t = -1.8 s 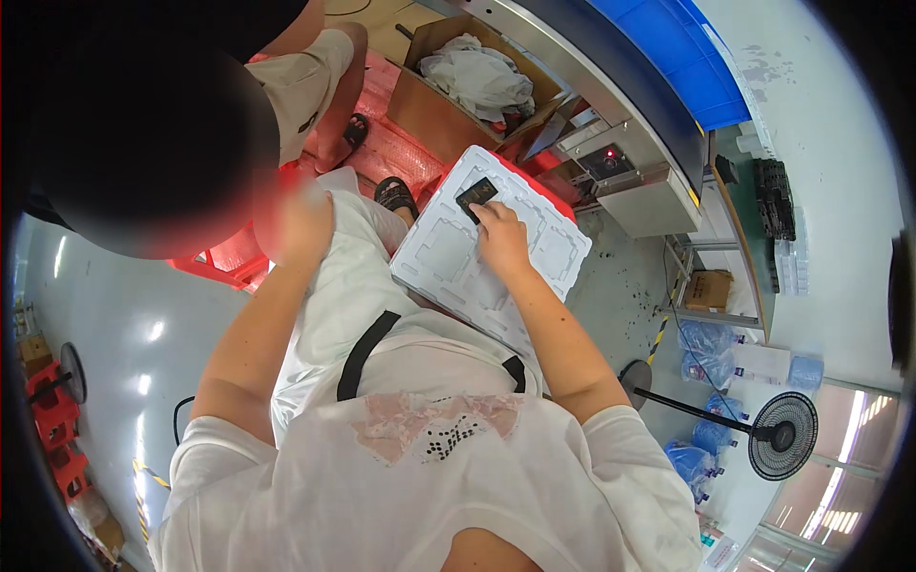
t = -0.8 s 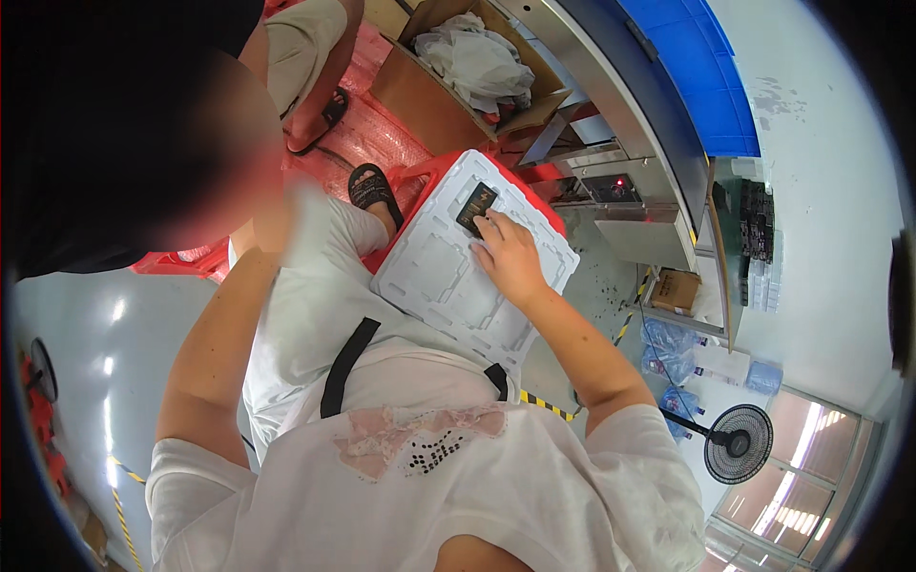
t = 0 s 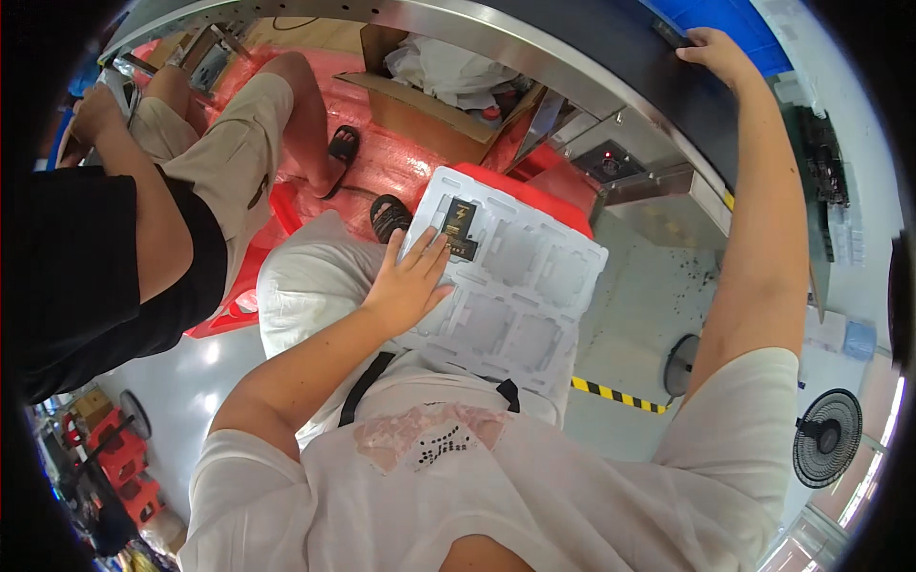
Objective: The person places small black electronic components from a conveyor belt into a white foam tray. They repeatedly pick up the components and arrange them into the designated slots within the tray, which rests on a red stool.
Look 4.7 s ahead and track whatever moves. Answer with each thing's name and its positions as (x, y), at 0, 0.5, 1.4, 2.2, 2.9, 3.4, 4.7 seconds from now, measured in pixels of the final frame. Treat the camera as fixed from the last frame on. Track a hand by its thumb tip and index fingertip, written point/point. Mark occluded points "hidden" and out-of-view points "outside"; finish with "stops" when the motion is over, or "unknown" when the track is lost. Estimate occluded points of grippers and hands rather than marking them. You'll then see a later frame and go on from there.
black L-shaped battery: (671, 34) (658, 218) (562, 277) stops
black L-shaped battery: hidden outside (584, 272) (515, 250) stops
left hand: (447, 290)/(446, 250) outside (543, 284)/(595, 239) (486, 261)/(517, 234) (506, 249)/(526, 219) (442, 245)/(468, 206) (444, 269)/(455, 242)
right hand: (681, 51)/(687, 35) (685, 211)/(684, 207) (554, 301)/(574, 290) (555, 299)/(574, 265) (545, 312)/(563, 285) (537, 327)/(555, 303) (544, 308)/(559, 289)

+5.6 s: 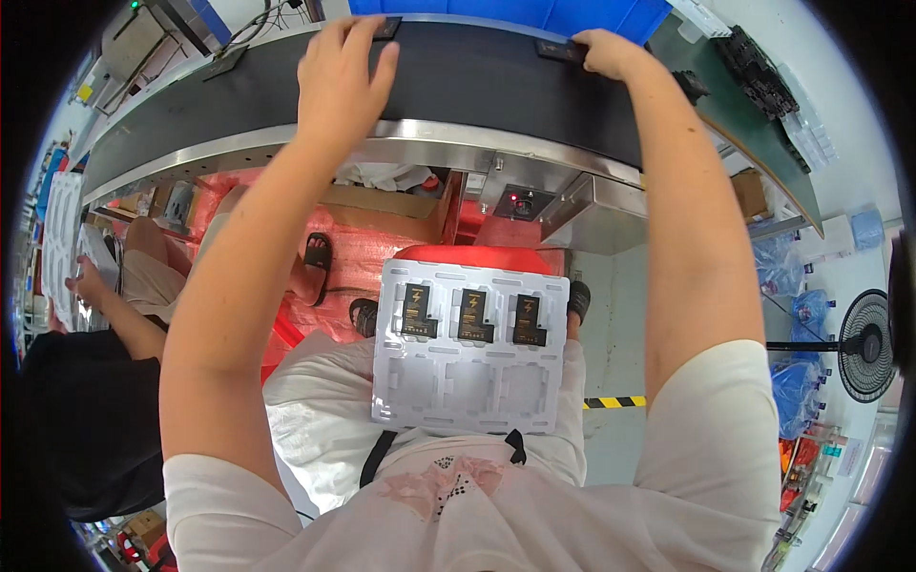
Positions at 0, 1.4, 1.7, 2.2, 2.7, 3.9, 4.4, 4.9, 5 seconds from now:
black L-shaped battery: (560, 51) (467, 384) stops
black L-shaped battery: (384, 29) (418, 393) stops
black L-shaped battery: (223, 64) hidden hidden hidden (581, 56) (522, 375) (521, 391) stops
white six-slot tray: (62, 246) (62, 246) (62, 246) (62, 246) (62, 246) (464, 149) (442, 330) (358, 319) (344, 305)
left hand: (393, 49)/(375, 18) (403, 399)/(422, 366) (421, 409)/(416, 374) (428, 407)/(431, 362) (418, 416)/(433, 366) (451, 170)/(466, 167) (431, 424)/(434, 406) (426, 385)/(406, 366) (357, 321)/(331, 304)
right hand: (586, 67)/(573, 47) (493, 397)/(505, 378) (536, 343)/(536, 325) (591, 57)/(594, 58) (605, 71)/(596, 46) (517, 419)/(525, 390) (554, 398)/(550, 370) (484, 340)/(498, 305) (409, 333)/(388, 299)

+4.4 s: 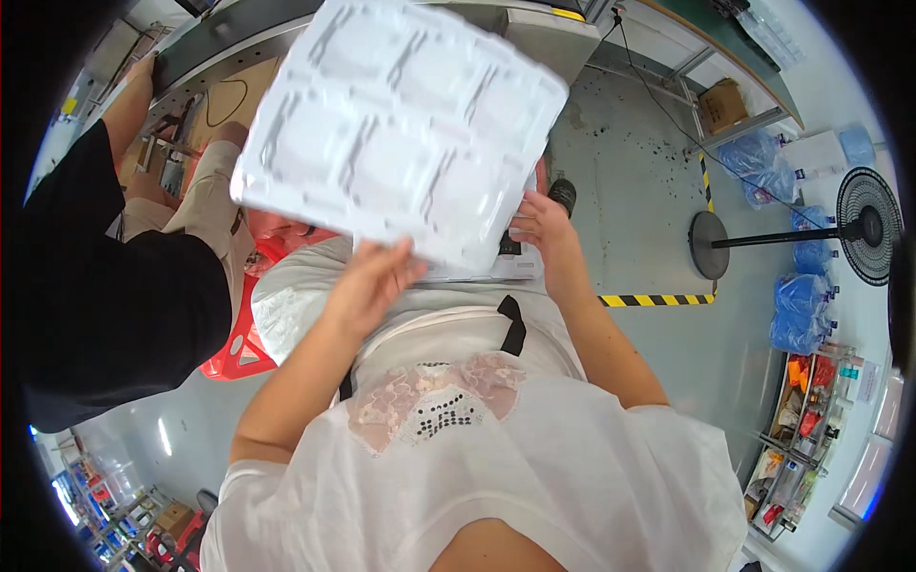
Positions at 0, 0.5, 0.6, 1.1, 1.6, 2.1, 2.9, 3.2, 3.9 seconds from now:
white six-slot tray: (401, 132) (336, 174) (323, 167) (357, 175) (426, 197) (447, 197) (614, 159) (535, 205) (448, 201)
left hand: (401, 242)/(406, 234) (404, 236)/(384, 224) (336, 187)/(311, 172) (360, 258)/(365, 218) (427, 266)/(420, 231) (362, 240)/(358, 236) (405, 226)/(385, 192) (482, 218)/(448, 106) (363, 201)/(356, 208)
right hand: (530, 216)/(524, 196) (454, 176)/(459, 133) (382, 177)/(357, 136) (481, 156)/(498, 151) (538, 213)/(552, 219) (538, 223)/(555, 219) (765, 230)/(773, 208) (721, 168)/(680, 127) (538, 208)/(540, 226)

